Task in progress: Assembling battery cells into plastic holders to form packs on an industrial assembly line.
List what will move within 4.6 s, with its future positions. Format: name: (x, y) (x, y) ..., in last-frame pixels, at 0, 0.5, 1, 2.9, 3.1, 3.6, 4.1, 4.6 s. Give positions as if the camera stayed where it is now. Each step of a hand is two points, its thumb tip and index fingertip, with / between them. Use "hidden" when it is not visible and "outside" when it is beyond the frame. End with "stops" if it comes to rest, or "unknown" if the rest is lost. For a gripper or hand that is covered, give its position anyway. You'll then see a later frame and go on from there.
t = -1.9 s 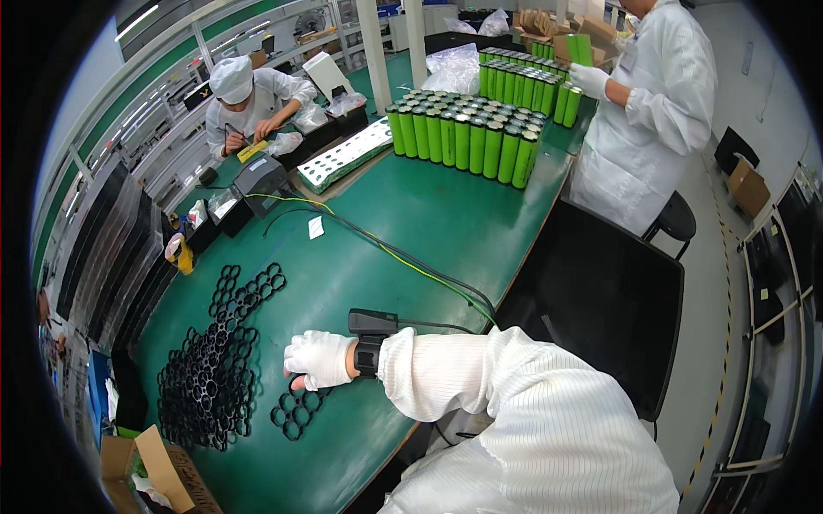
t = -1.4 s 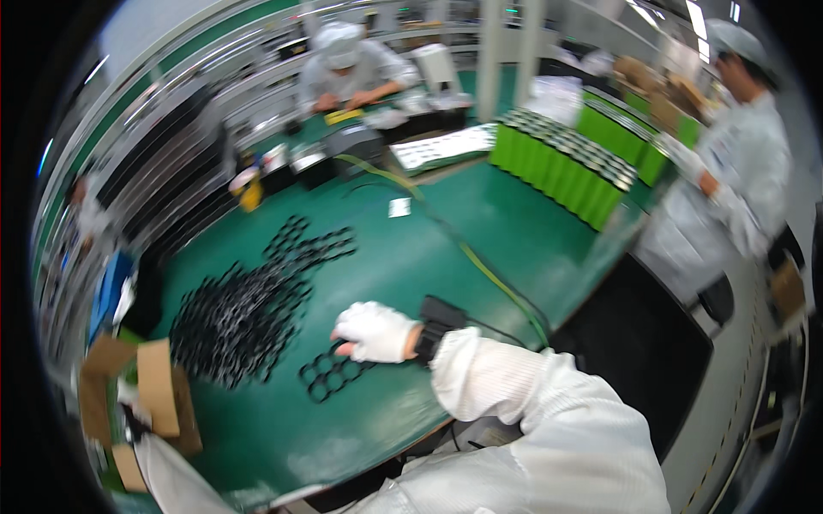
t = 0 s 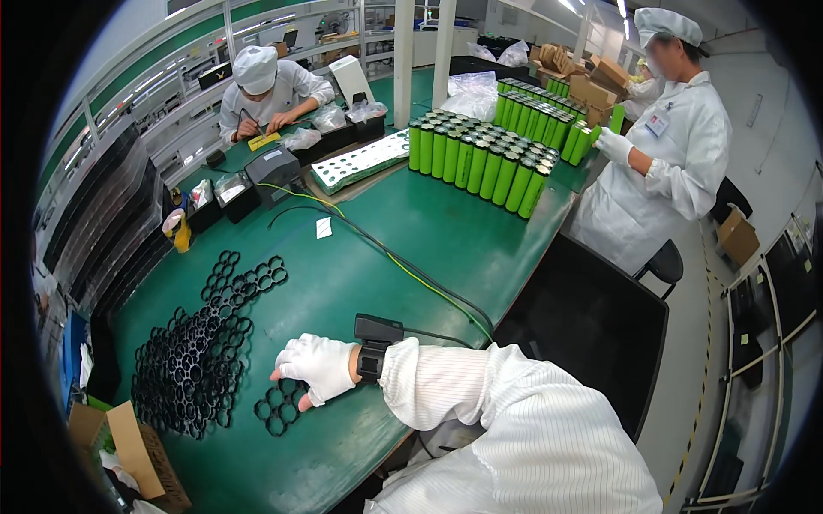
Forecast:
green cylindrical battery cell: hidden hidden hidden (252, 413) (255, 413) (241, 409) (244, 412) (235, 406)
right hand: (307, 410)/(277, 379) (296, 406)/(272, 375) (290, 390)/(272, 362) (317, 394)/(287, 364) (315, 396)/(286, 366) (285, 394)/(271, 369) (292, 388)/(280, 366) (301, 392)/(273, 359)

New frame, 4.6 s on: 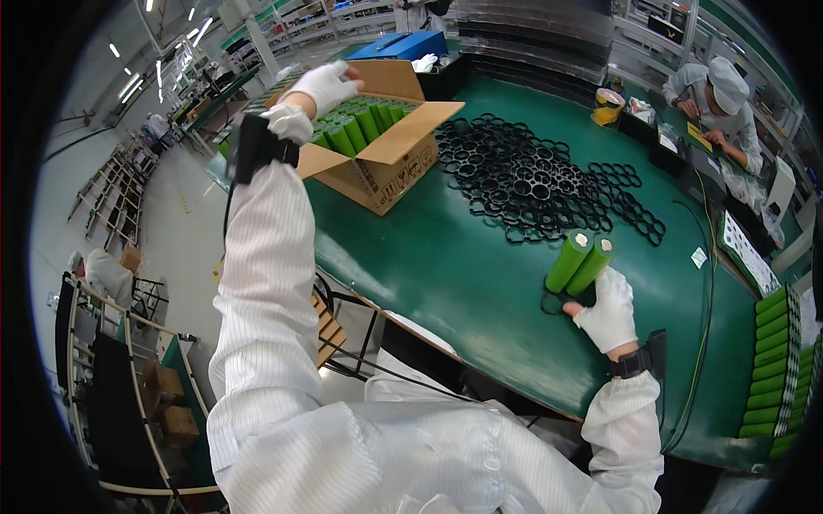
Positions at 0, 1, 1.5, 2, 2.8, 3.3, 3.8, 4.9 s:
green cylindrical battery cell: hidden hidden hidden (353, 63) (623, 297) (571, 284) (550, 276) (558, 266)
green cylindrical battery cell: hidden hidden hidden (377, 108) (641, 324) (605, 294) (594, 286) (584, 275)
left hand: (367, 88)/(357, 79) (363, 135)/(357, 119) (373, 130)/(361, 119) (367, 75)/(326, 63) (598, 323)/(584, 284) (551, 306)/(556, 278) (546, 306)/(548, 278) (556, 296)/(557, 241)
right hand: (575, 304)/(597, 268) (579, 320)/(601, 271) (587, 317)/(606, 269) (605, 290)/(633, 254) (661, 342)/(636, 273) (576, 303)/(599, 277) (572, 295)/(599, 273) (568, 295)/(598, 257)

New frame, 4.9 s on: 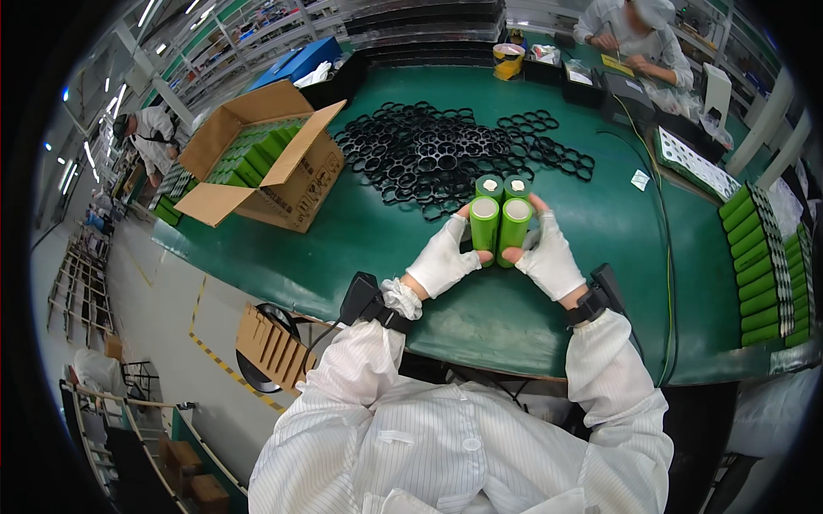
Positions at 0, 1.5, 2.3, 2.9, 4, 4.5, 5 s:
green cylindrical battery cell: hidden hidden hidden (281, 100) (590, 233) (549, 215) (540, 198)
green cylindrical battery cell: hidden hidden hidden (276, 134) (495, 293) (494, 273) (501, 277)
left hand: (489, 259)/(476, 205) (305, 120)/(298, 110) (315, 140)/(311, 127) (272, 93)/(252, 87) (508, 276)/(498, 237) (517, 298)/(509, 242) (513, 301)/(508, 267)
right hand: (502, 255)/(524, 208) (528, 237)/(541, 191) (524, 244)/(537, 199) (542, 228)/(557, 181) (626, 218)/(608, 210) (542, 220)/(563, 197) (556, 219)/(570, 200)

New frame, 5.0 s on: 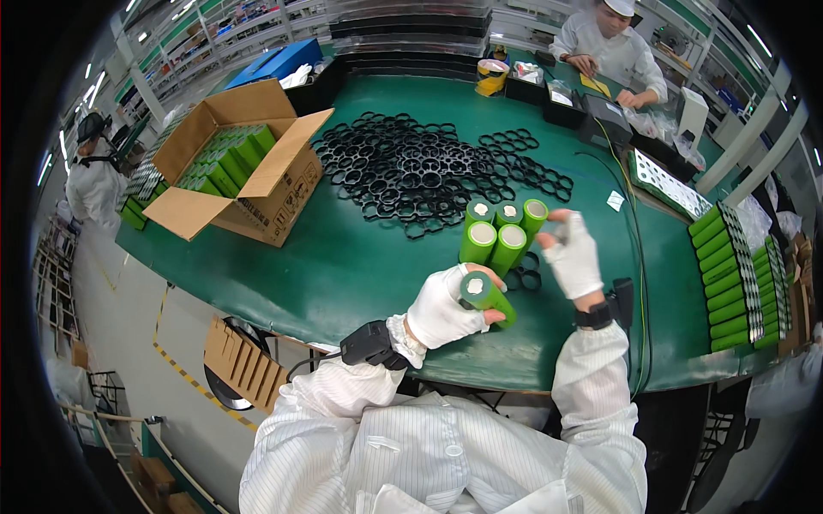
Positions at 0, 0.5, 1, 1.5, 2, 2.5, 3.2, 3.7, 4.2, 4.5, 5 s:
green cylindrical battery cell: (487, 298) (494, 283) (594, 256) (554, 233) (547, 232) (551, 241) (534, 244) (545, 245) stops
left hand: (501, 322)/(496, 290) (489, 311)/(485, 267) (489, 280)/(474, 261) (489, 279)/(465, 215) (484, 271)/(461, 214) (480, 272)/(462, 215) (483, 268)/(464, 214) (320, 153)/(283, 113) (282, 129)/(270, 128) (287, 144)/(275, 131) (288, 106)/(288, 105)
right hand: (538, 240)/(551, 223) (555, 293)/(535, 262) (628, 233)/(615, 227) (544, 231)/(563, 213) (544, 236)/(552, 215) (546, 243)/(554, 224) (544, 226)/(540, 201) (585, 234)/(594, 195) (585, 218)/(584, 199) (527, 202)/(529, 182) (590, 205)/(584, 195)

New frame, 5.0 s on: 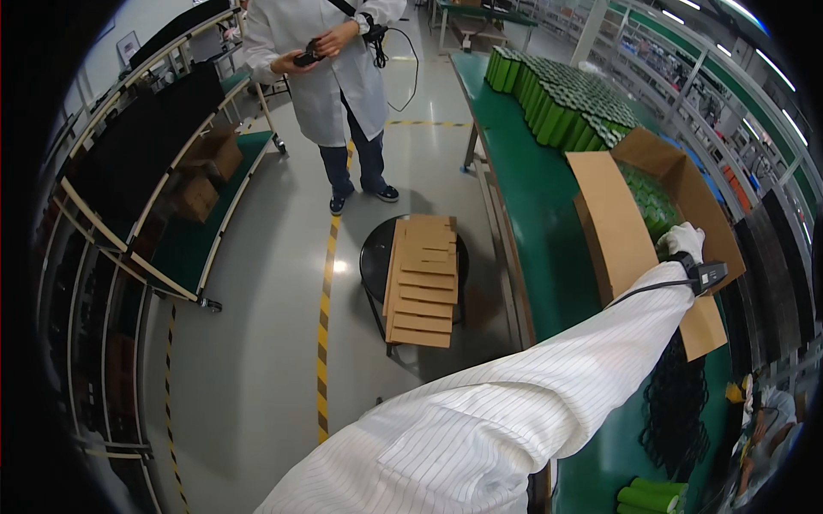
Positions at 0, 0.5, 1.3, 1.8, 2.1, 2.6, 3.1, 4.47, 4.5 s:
left hand: (693, 246)/(690, 239) (691, 267)/(693, 249) (681, 272)/(678, 254) (678, 256)/(674, 247) (676, 264)/(677, 254) (673, 265)/(675, 246) (667, 248)/(666, 237) (654, 252)/(659, 247) (662, 255)/(664, 250)
right hand: outside/(675, 511) outside outside outside outside outside unknown

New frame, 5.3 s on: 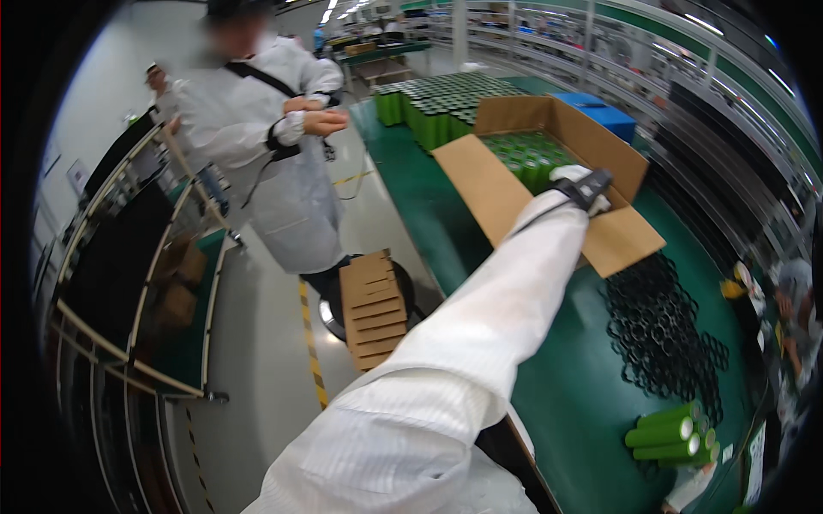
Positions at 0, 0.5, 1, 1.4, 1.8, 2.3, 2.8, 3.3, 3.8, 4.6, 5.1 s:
green cylindrical battery cell: hidden hidden hidden hidden hidden (644, 139) (628, 475) (675, 468) (667, 453) stops
green cylindrical battery cell: hidden hidden hidden hidden hidden (632, 178) (594, 483) (625, 457) (618, 460) (654, 485) (674, 464)
left hand: (614, 212)/(602, 207) (620, 211)/(615, 205) (593, 200)/(592, 191) (531, 183)/(526, 179) (613, 194)/(596, 180) (646, 119)/(607, 113) (622, 493)/(630, 464) (627, 475)/(653, 437) (602, 483)/(615, 459) (594, 487)/(622, 467) (599, 480)/(615, 469)
right hand: (706, 456)/(712, 445) (700, 461)/(716, 452) (707, 451)/(716, 439) (700, 426)/(702, 411) (718, 464)/(714, 455) (718, 485)/(718, 470) (601, 479)/(627, 460) (650, 470)/(675, 455) (649, 458)/(671, 448) (636, 496)/(652, 481) (658, 471)/(675, 462)

